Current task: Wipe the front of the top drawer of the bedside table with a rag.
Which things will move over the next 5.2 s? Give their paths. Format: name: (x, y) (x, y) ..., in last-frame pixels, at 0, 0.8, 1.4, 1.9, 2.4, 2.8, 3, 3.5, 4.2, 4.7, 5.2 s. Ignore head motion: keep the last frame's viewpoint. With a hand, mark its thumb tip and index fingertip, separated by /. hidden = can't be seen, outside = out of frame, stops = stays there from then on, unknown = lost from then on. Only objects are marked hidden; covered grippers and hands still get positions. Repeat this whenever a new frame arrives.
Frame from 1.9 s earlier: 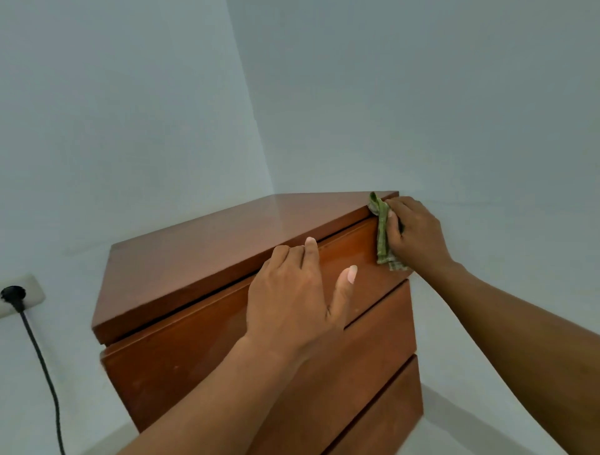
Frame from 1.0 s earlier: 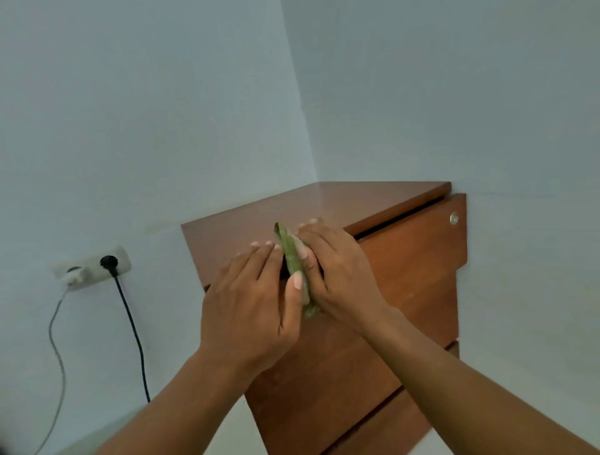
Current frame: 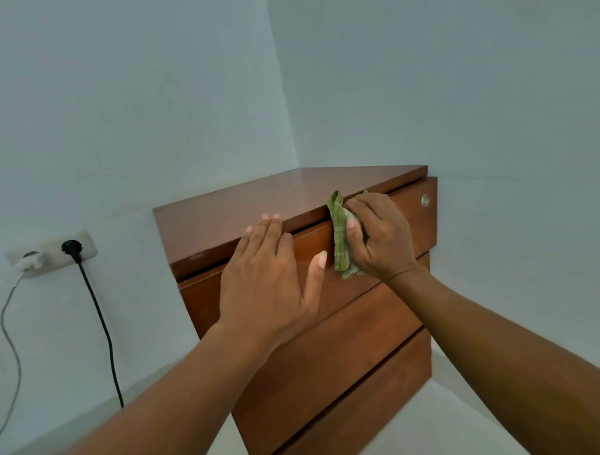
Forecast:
green striped rag: (341, 235) (415, 192) (280, 284) (241, 302) (390, 229) (425, 242) (362, 247) (297, 234) (426, 226) (278, 294) (412, 225)
wooden drawer with a lock: (328, 267) (336, 257) (315, 274) stops
left hand: (320, 252)/(285, 233) (375, 236)/(336, 215) (256, 253)/(240, 213) (222, 255)/(221, 221) (271, 248)/(273, 203) (273, 249)/(273, 208) (231, 244)/(225, 211) (243, 240)/(236, 210) (269, 236)/(266, 201) (244, 255)/(249, 215) (282, 297)/(291, 247)
right hand: (353, 214)/(350, 205) (426, 181)/(421, 175) (292, 281)/(295, 253) (233, 322)/(257, 279) (388, 234)/(411, 221) (432, 251)/(432, 243) (371, 252)/(387, 227) (296, 245)/(311, 208) (433, 234)/(429, 222) (273, 300)/(307, 276) (412, 231)/(430, 235)

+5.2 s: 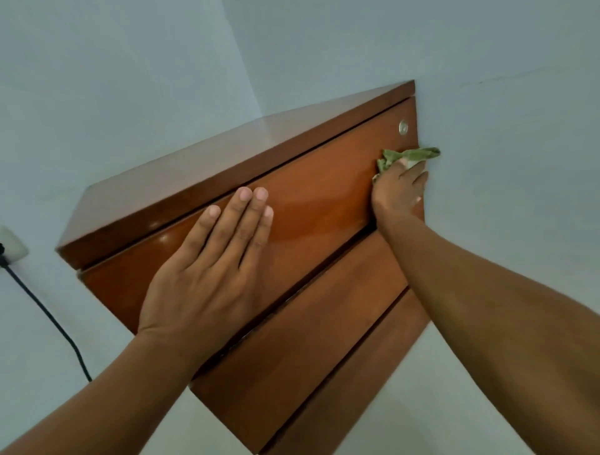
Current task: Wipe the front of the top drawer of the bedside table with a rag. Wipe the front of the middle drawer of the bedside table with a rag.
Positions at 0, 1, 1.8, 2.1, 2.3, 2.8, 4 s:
green striped rag: (403, 159) (286, 283) (294, 286) (219, 403) (230, 414) (328, 319) (432, 197)
plain wooden drawer: (314, 328) (314, 328) (382, 360) (377, 386) (374, 387) (376, 367) (390, 328)
left hand: (256, 266)/(257, 200) (264, 402)/(227, 344) (268, 378)/(225, 326) (228, 442)/(204, 380) (240, 450)/(197, 388) (301, 392)/(268, 330) (395, 318)/(358, 244)
right hand: (404, 165)/(424, 168) (303, 289)/(292, 253) (306, 292)/(299, 256) (234, 418)/(217, 363) (237, 418)/(232, 374) (338, 309)/(331, 289) (451, 185)/(445, 196)

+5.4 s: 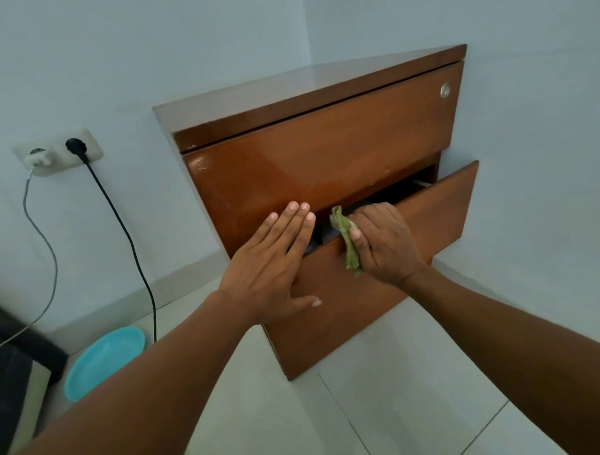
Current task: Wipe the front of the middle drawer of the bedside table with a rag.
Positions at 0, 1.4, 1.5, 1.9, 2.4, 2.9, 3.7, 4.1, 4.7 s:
green striped rag: (346, 236) (286, 249) (298, 242) (407, 178) (396, 244) (313, 274) (439, 225) (331, 249) (437, 216)
plain wooden drawer: (375, 249) (348, 240) stops
left hand: (327, 296)/(310, 212) (298, 218)/(314, 176) (305, 220)/(320, 178) (349, 206)/(375, 171) (352, 198)/(375, 167) (340, 207)/(363, 169) (353, 213)/(376, 173) (354, 210)/(373, 174) (350, 209)/(370, 173)
right hand: (353, 223)/(352, 224) (280, 258)/(308, 238) (292, 250)/(318, 232) (408, 184)/(429, 177) (405, 249)/(407, 240) (302, 273)/(336, 271) (439, 232)/(436, 228) (320, 253)/(349, 238) (433, 225)/(432, 221)

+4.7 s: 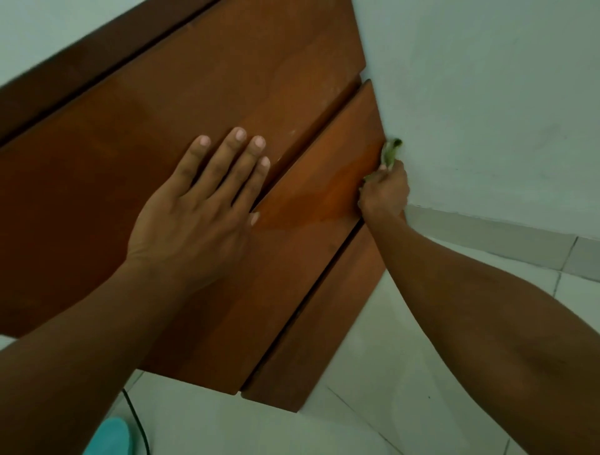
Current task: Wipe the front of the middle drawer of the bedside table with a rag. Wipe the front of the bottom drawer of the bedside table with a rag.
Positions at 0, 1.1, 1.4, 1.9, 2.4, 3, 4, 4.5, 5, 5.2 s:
green striped rag: (388, 158) (291, 262) (246, 266) (252, 262) (253, 260) (264, 383) (372, 238) (393, 199) (377, 264) (362, 283)
plain wooden drawer: (319, 319) (319, 319) (319, 319) (326, 319) (346, 329) (341, 363) (359, 312) (376, 293) (361, 295) (351, 291)
left hand: (258, 207)/(264, 144) (297, 407)/(262, 364) (290, 399)/(253, 360) (297, 391)/(259, 347) (315, 388)/(258, 344) (296, 451)/(248, 400) (341, 355)/(325, 299) (354, 329)/(350, 282) (340, 326)/(344, 280) (332, 316)/(334, 271)
right hand: (387, 170)/(385, 166) (291, 268)/(297, 235) (240, 286)/(255, 236) (246, 282)/(260, 235) (253, 277)/(257, 234) (285, 397)/(261, 369) (379, 227)/(372, 222) (404, 188)/(396, 186) (402, 251)/(386, 251) (388, 269)/(371, 270)

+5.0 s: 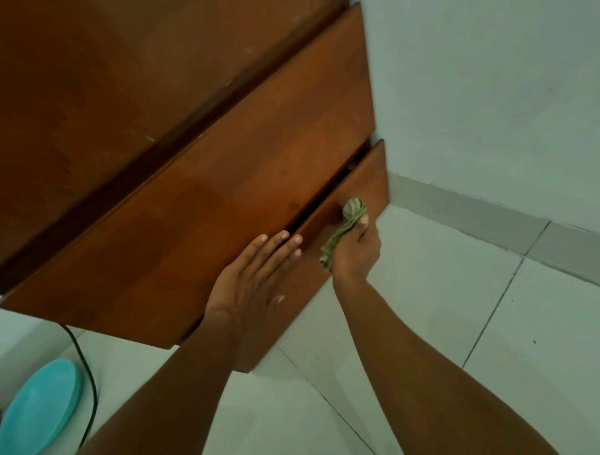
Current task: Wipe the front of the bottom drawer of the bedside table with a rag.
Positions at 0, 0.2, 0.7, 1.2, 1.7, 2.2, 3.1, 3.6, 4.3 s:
green striped rag: (343, 230) (326, 248) (279, 258) (379, 182) (227, 310) (326, 208) (248, 324) (358, 217) (282, 245)
plain wooden drawer: (314, 258) (304, 254) (294, 262) stops
left hand: (292, 289)/(300, 241) (285, 279)/(291, 231) (273, 234)/(293, 185) (292, 225)/(311, 178) (263, 243)/(289, 197) (268, 245)/(292, 199) (268, 248)/(290, 201) (270, 249)/(294, 203) (272, 245)/(294, 198)
right hand: (370, 218)/(355, 217) (353, 236)/(337, 236) (268, 270)/(298, 252) (372, 191)/(383, 184) (226, 321)/(245, 289) (315, 219)/(336, 203) (237, 329)/(269, 314) (348, 224)/(363, 218) (275, 256)/(296, 232)

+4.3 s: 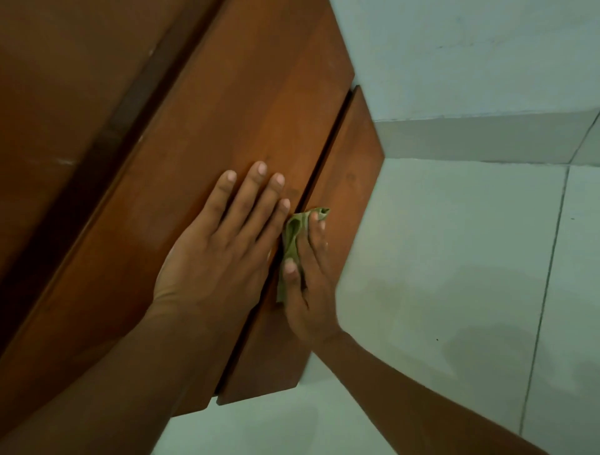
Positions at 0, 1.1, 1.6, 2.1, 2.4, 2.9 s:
green striped rag: (293, 244) (393, 193) outside hidden hidden hidden
left hand: (285, 249)/(293, 182) (304, 247)/(300, 178) unknown
right hand: (290, 259)/(304, 223) (367, 172)/(367, 181) unknown

